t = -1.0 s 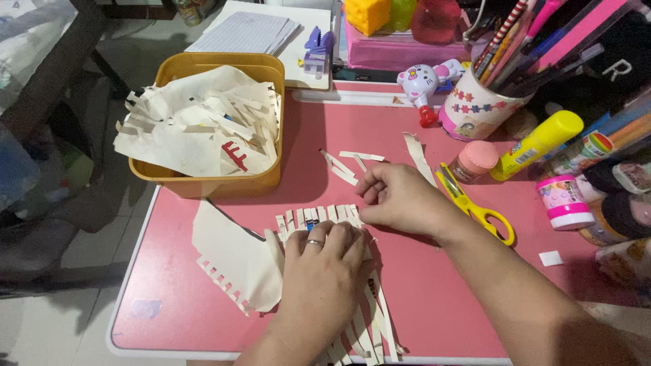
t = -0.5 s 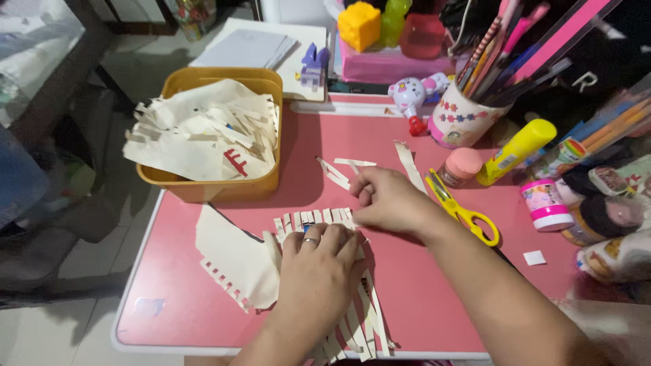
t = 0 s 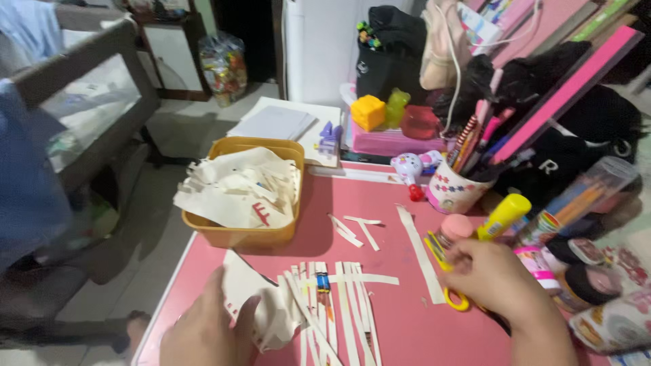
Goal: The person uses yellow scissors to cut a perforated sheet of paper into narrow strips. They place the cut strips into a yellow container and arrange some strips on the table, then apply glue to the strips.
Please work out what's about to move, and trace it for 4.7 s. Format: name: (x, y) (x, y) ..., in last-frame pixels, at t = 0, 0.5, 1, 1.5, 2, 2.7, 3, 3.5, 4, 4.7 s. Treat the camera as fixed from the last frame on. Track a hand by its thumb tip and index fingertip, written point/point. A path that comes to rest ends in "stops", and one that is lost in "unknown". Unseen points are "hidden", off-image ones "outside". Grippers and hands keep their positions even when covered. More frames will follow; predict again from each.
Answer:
yellow glue stick: (495, 225) (495, 225) (495, 225) (495, 225) (496, 214) (497, 253) (473, 227) (490, 216) (433, 242) (416, 246)
yellow glue stick cap: (514, 207) (514, 207) (514, 207) (514, 207) (516, 195) (496, 186) (446, 211) (363, 255) (333, 245) (338, 251)
perforated cream paper piece: (260, 303) (251, 287) (220, 298) (228, 278) stops
long narrow paper strip: (310, 318) (310, 318) (304, 305) (339, 284) (398, 207) (556, 143) (467, 86) (384, 230) (358, 218) (356, 226)
left hand: (261, 302)/(224, 263) (256, 302)/(217, 268) (209, 297)/(186, 270) (337, 275)/(321, 258) (398, 237)/(396, 226) (520, 195)/(529, 133) (455, 110)/(459, 60) (380, 217)/(391, 209) (360, 240)/(363, 217) (358, 251)/(368, 204)
right hand: (439, 280)/(451, 263) (343, 307)/(348, 291) (325, 323)/(326, 315) (352, 307)/(347, 300) (489, 204)/(518, 207) (529, 205)/(473, 243) (464, 224)/(473, 205) (487, 230)/(489, 193) (433, 254)/(446, 225) (414, 256)/(425, 227)

